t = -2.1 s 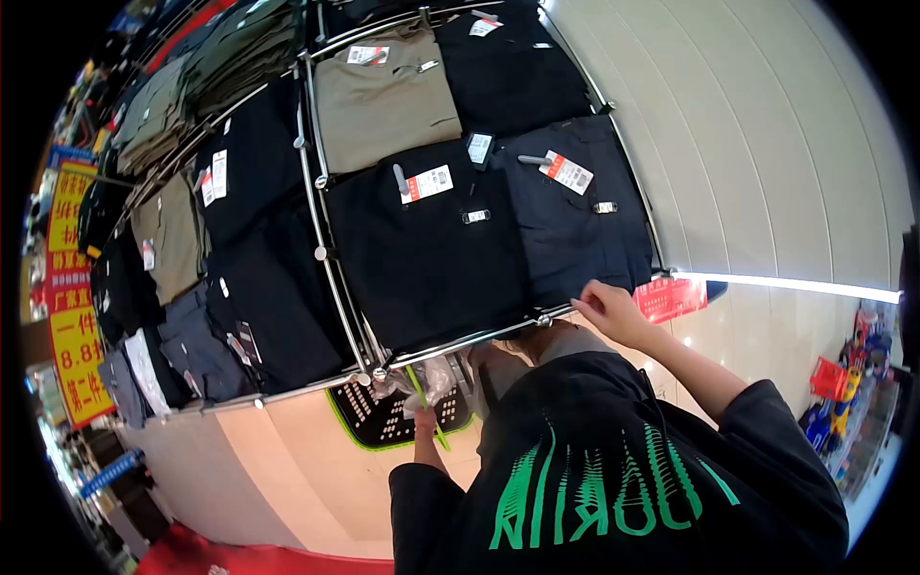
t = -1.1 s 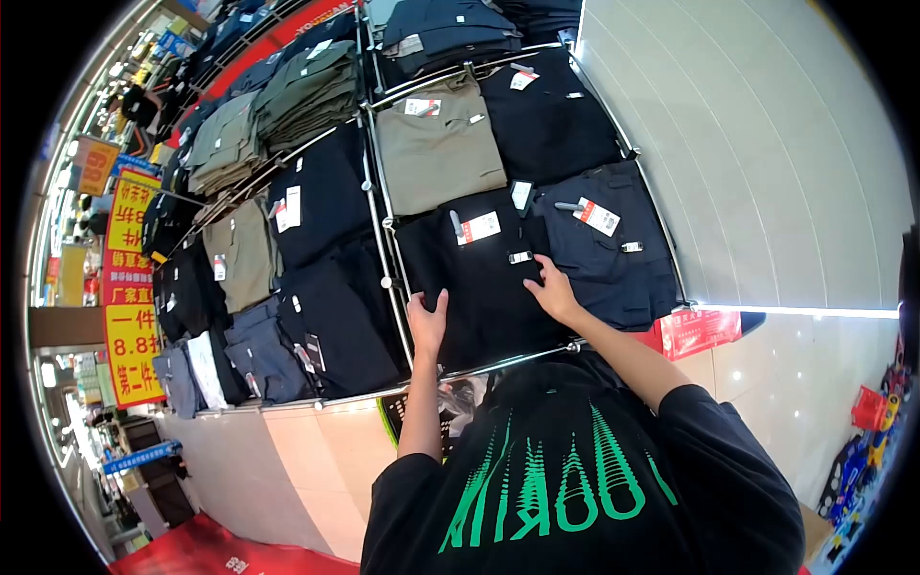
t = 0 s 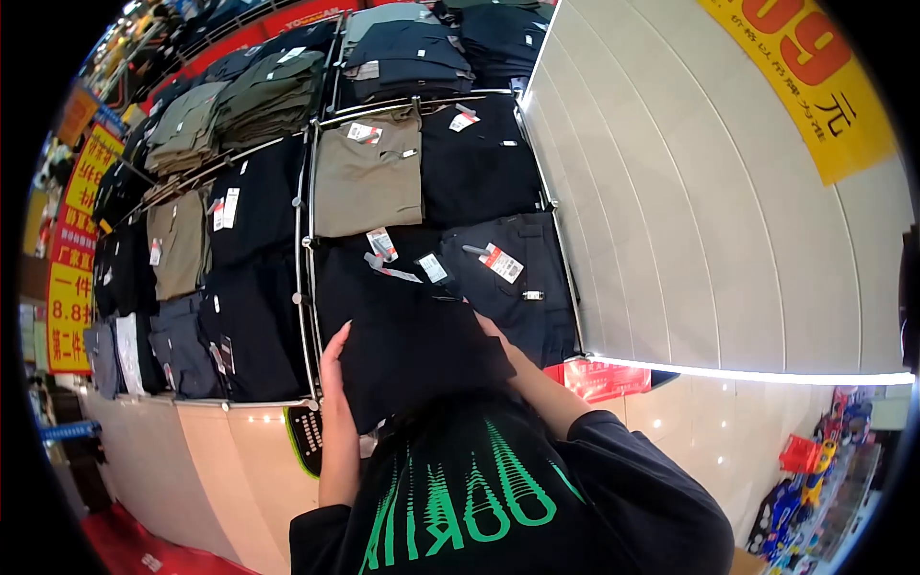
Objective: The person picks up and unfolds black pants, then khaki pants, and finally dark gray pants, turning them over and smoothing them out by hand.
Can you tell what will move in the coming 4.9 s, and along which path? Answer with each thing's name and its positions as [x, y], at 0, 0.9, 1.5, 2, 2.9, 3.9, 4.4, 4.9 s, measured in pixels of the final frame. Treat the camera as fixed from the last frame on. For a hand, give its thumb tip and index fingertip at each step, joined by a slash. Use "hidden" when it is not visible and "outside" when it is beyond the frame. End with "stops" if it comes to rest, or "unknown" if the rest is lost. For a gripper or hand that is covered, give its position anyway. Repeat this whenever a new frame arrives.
black pants with red-and-white price tag: [417, 349] [426, 334] [423, 343] [422, 343] [452, 331] [452, 331] [452, 331] [440, 339]
dark card hang tag with white label: [433, 267] [433, 267] [433, 267] [449, 275] [526, 271] [464, 277] [452, 275] [436, 301]
left hand: [344, 327]/[363, 321] [506, 370]/[454, 315] [370, 361]/[372, 355] [382, 366]/[384, 357] [496, 369]/[485, 346] [463, 291]/[463, 286] [417, 319]/[406, 322] [411, 316]/[398, 326]
right hand: [468, 301]/[441, 313] [467, 291]/[463, 302] [481, 304]/[488, 285] [447, 292]/[438, 265] [522, 272]/[517, 269] [474, 282]/[472, 281] [463, 273]/[452, 267] [446, 293]/[439, 285]

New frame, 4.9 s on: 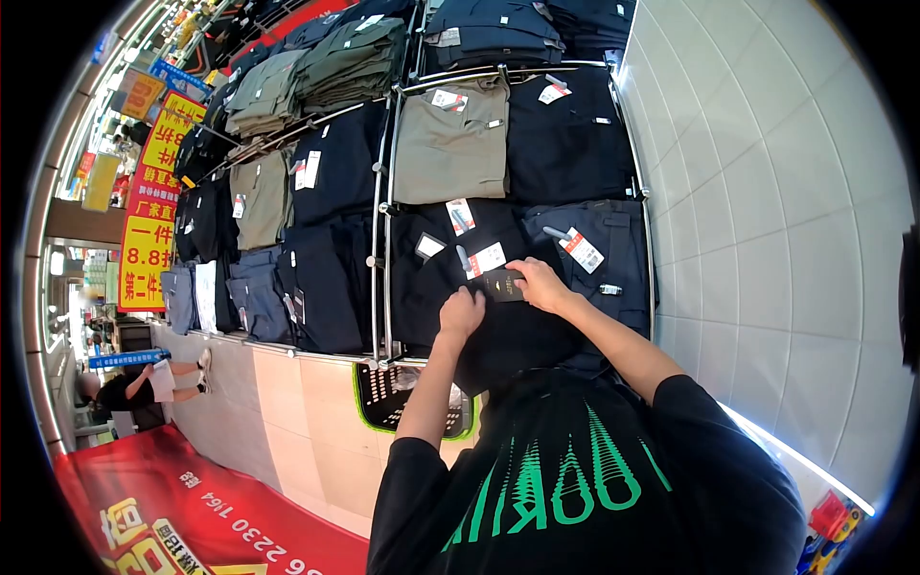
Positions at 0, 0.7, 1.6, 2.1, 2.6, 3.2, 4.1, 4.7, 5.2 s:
black pants with red-and-white price tag: [503, 323] [502, 324] [501, 315] [500, 312] [506, 308] [498, 308] [487, 286] [493, 282] [497, 274]
left hand: [481, 293]/[467, 300] [473, 295]/[466, 302] [481, 294]/[473, 298] [479, 291]/[471, 295] [491, 314]/[474, 288] [462, 304]/[473, 299] [477, 334]/[477, 324] [424, 283]/[453, 291] [428, 254]/[457, 258]
right hand: [518, 276]/[512, 266] [501, 279]/[495, 272] [498, 280]/[486, 274] [489, 282]/[491, 277] [534, 267]/[539, 254] [558, 289]/[576, 276] [581, 276]/[550, 276] [540, 287]/[553, 274] [544, 259]/[560, 258]

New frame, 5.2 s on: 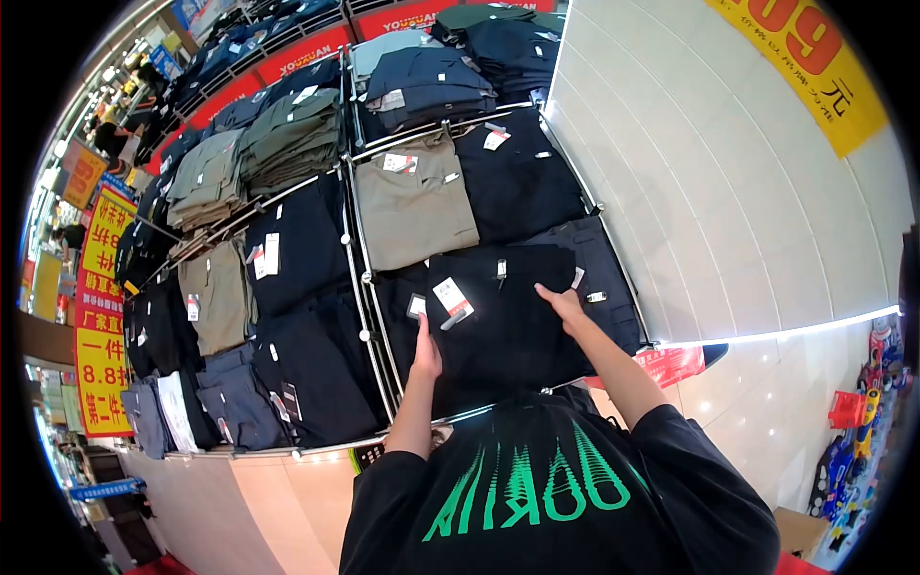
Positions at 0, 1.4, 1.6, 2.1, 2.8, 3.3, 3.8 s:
black pants with red-and-white price tag: [497, 313] [503, 338] [505, 340] [511, 339] [517, 316] [526, 313] [526, 313]
left hand: [424, 312]/[450, 311] [432, 386]/[424, 366] [431, 367]/[426, 345] [403, 364]/[432, 349] [465, 322]/[462, 323] [475, 324]/[475, 315] [478, 346]/[470, 339]
right hand: [537, 287]/[545, 283] [570, 324]/[565, 297] [570, 302]/[566, 276] [575, 293]/[558, 296] [565, 279]/[569, 271] [497, 356]/[489, 337] [526, 326]/[523, 308]

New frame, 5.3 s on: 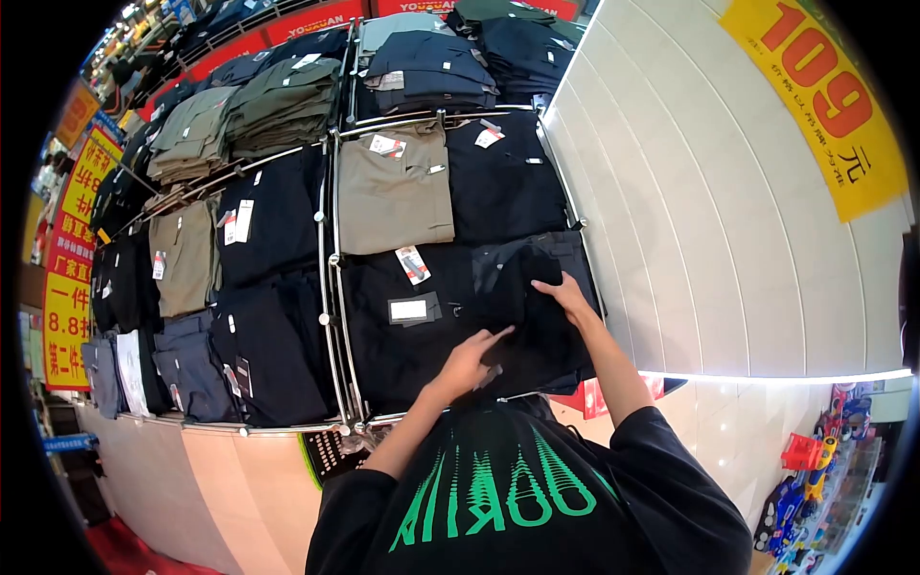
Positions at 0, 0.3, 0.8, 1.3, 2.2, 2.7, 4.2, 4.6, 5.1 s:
black pants with red-and-white price tag: [520, 325] [522, 332] [545, 359] [535, 378] [473, 338] [452, 324] [464, 320] [502, 336] [454, 318]
left hand: [495, 365]/[508, 330] [470, 381]/[483, 348] [496, 399]/[510, 377] [434, 405]/[432, 378] [362, 338]/[363, 315] [397, 292]/[404, 292] [415, 291]/[413, 285] [456, 397]/[462, 383] [366, 319]/[363, 307]
right hand: [535, 283]/[541, 276] [545, 309]/[542, 295] [613, 361]/[610, 353] [653, 378]/[639, 368] [548, 334]/[536, 300] [745, 560]/[733, 557] [571, 259]/[577, 264] [533, 297]/[508, 287] [509, 280]/[505, 272]

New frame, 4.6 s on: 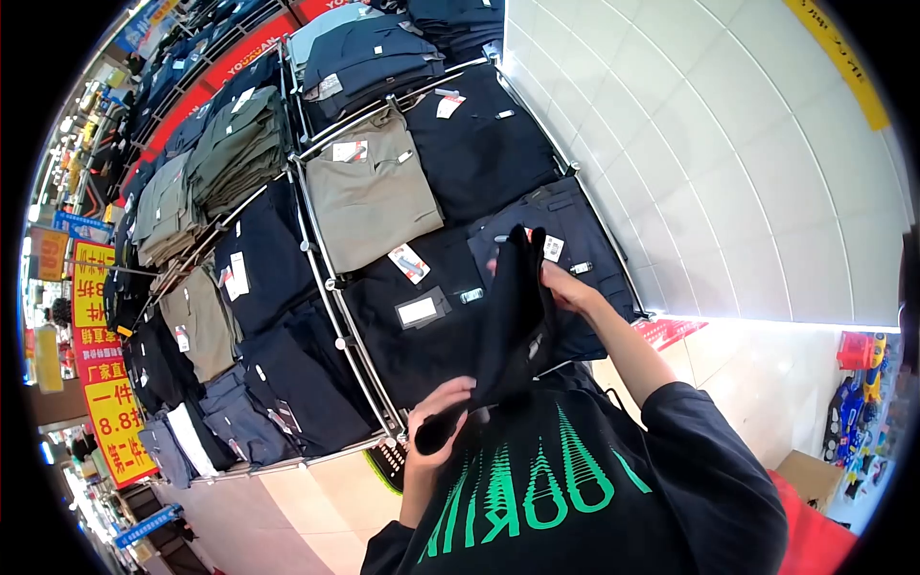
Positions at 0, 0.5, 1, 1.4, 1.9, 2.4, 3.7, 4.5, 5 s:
black pants with red-and-white price tag: [506, 328] [447, 326] [440, 342] [429, 384] [414, 371] [404, 372] [376, 383] [470, 307] [483, 308]
left hand: [467, 410]/[470, 396] [362, 350]/[359, 336] [354, 363]/[358, 343] [356, 339]/[364, 322] [350, 307]/[355, 288] [341, 303]/[346, 279] [339, 302]/[346, 275] [499, 296]/[469, 277] [409, 314]/[420, 312]
right hand: [535, 270]/[510, 261] [494, 270]/[492, 257] [501, 277]/[491, 281] [476, 431]/[440, 426] [420, 454]/[379, 450] [420, 460]/[382, 457] [411, 421]/[402, 352] [502, 283]/[499, 270] [545, 266]/[551, 246]

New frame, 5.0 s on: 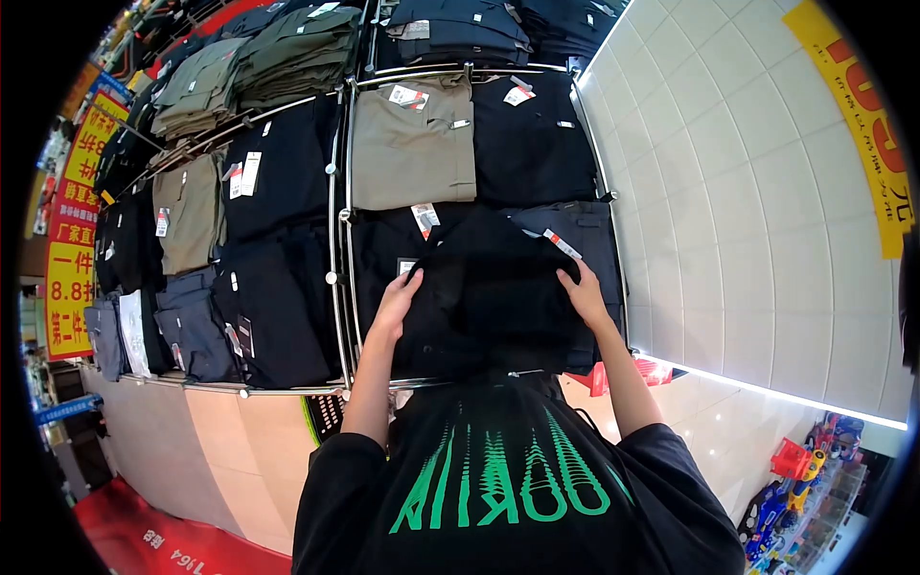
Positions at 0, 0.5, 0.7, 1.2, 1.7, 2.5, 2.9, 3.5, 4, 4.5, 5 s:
black pants with red-and-white price tag: [492, 290] [495, 301] [486, 295] [484, 297] [476, 294] [494, 290] [503, 292] [509, 290] [580, 290] [553, 300] [428, 292]
left hand: [421, 270]/[429, 273] [448, 285]/[450, 288] [461, 325]/[446, 298] [405, 278]/[403, 282] [415, 286]/[404, 294] [465, 337]/[453, 337] [562, 363]/[560, 344] [449, 280]/[433, 277] [588, 327]/[581, 317] [497, 305]/[509, 283] [389, 300]/[346, 270]
right hand: [561, 272]/[570, 256] [494, 262]/[485, 241] [485, 245]/[495, 244] [477, 213]/[495, 220] [473, 218]/[489, 222] [542, 202]/[538, 197] [552, 226]/[563, 226] [573, 264]/[584, 261] [587, 308]/[579, 299] [596, 307]/[580, 298] [475, 293]/[484, 282]

